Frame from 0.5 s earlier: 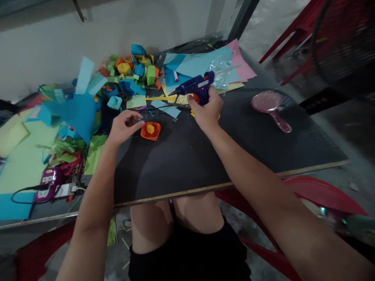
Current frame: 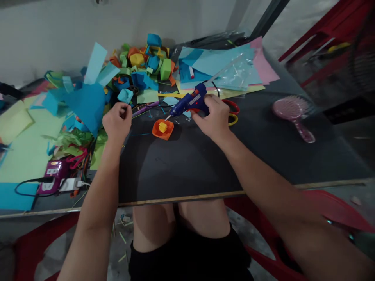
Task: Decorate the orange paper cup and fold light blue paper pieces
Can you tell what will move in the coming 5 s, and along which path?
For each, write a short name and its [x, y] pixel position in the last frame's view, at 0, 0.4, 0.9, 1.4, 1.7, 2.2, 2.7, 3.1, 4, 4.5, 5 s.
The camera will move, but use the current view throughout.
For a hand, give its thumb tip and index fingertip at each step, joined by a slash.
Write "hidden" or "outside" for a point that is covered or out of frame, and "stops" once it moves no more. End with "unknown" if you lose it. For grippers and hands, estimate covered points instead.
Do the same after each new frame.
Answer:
blue hot glue gun: [192, 101] [188, 104] [188, 104] [188, 104] [187, 104] [188, 105] [211, 92] [212, 98] stops
orange paper cup: [163, 130] [163, 130] [163, 130] [163, 130] [163, 130] [163, 130] [163, 130] [163, 130] [165, 129] [173, 128] [176, 127]
light blue folded paper cup: [125, 96] [125, 96] [126, 98] [135, 109] [136, 110] [137, 111] [127, 106] [134, 106] [150, 107] [163, 112] [171, 115]
left hand: [129, 108]/[127, 111] [126, 109]/[126, 108] [134, 107]/[131, 108] [135, 110]/[133, 114] [132, 111]/[130, 115] [133, 113]/[131, 113] [125, 108]/[126, 107] [130, 104]/[131, 109] [145, 105]/[148, 109] [161, 117]/[162, 111] [169, 122]/[168, 115]
right hand: [192, 112]/[194, 101] [191, 114]/[192, 103] [189, 114]/[193, 106] [191, 114]/[190, 104] [192, 114]/[190, 105] [192, 115]/[191, 105] [203, 102]/[220, 84] [170, 125]/[172, 119] [164, 125]/[166, 125] [170, 119]/[172, 123] [174, 120]/[179, 126]

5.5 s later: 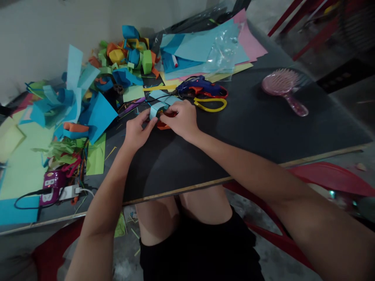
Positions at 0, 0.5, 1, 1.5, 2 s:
orange paper cup: [165, 122] [164, 122] [163, 120] [163, 124] [154, 127]
light blue folded paper cup: [158, 110] [159, 111] [159, 111] [160, 116] [159, 120]
left hand: [156, 119]/[155, 110] [159, 121]/[157, 113] [159, 120]/[158, 109] [159, 123]/[156, 108] [144, 123]/[149, 105]
right hand: [160, 113]/[165, 120] [160, 113]/[164, 119] [161, 111]/[165, 103] [164, 114]/[159, 112] [163, 114]/[156, 113]

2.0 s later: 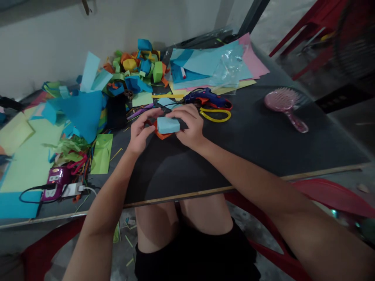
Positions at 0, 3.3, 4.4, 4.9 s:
light blue folded paper cup: [168, 125] [156, 119] [153, 116] [150, 118]
left hand: [154, 126]/[159, 110] [154, 119]/[151, 113] [143, 118]/[147, 110] [142, 121]/[146, 112]

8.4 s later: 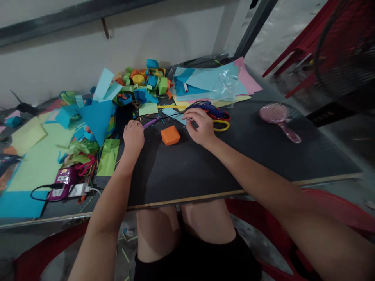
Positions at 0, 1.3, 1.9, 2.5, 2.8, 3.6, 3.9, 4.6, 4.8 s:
purple pen: [149, 123] [196, 134] [202, 118] [205, 118] [205, 119] [201, 129] [201, 131] [204, 124] [201, 120]
left hand: [142, 129]/[142, 128] [178, 144]/[172, 145] [168, 139]/[160, 133] [171, 143]/[166, 136] [166, 133]/[166, 133] [173, 141]/[167, 145] [175, 143]/[168, 146] [168, 138]/[166, 142] [171, 128]/[173, 132]
right hand: [189, 120]/[182, 121] [178, 137]/[187, 148] [205, 105]/[202, 130] [204, 108]/[204, 131] [207, 109]/[199, 131] [194, 127]/[187, 147] [195, 130]/[188, 149] [211, 115]/[192, 142] [209, 108]/[199, 134]

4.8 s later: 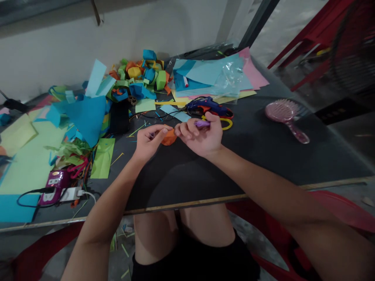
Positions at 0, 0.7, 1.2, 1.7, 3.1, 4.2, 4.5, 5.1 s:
left hand: [168, 130]/[171, 132] [171, 132]/[174, 133] [156, 124]/[157, 128] [161, 127]/[160, 128] [132, 113]/[116, 115] [137, 121]/[113, 108] stops
right hand: [211, 107]/[199, 136] [213, 104]/[207, 130] [213, 102]/[205, 129] [219, 106]/[205, 134] [188, 114]/[188, 127] [184, 118]/[184, 131] stops

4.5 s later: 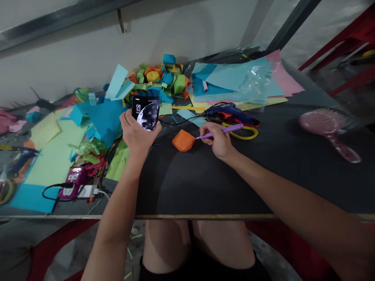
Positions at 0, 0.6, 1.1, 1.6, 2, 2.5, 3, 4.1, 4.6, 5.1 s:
orange paper cup: [183, 140] [183, 140] [183, 140] [184, 140] [189, 142] [191, 146] stops
purple pen: [220, 131] [221, 132] [220, 131] [221, 129] [217, 128] [211, 131] [210, 131] [219, 129] [215, 129] [219, 128]
black smartphone: [145, 116] [144, 116] [140, 121] [141, 124] stops
left hand: [155, 123]/[132, 109] [155, 122]/[131, 109] [149, 121]/[129, 113] [185, 154]/[186, 128] [198, 158]/[188, 133] [198, 155]/[189, 139] stops
right hand: [207, 123]/[203, 136] [208, 124]/[202, 137] [207, 123]/[203, 137] [207, 121]/[205, 129] [200, 124]/[205, 130] [191, 132]/[202, 137] [192, 132]/[202, 137] [198, 127]/[211, 134] stops

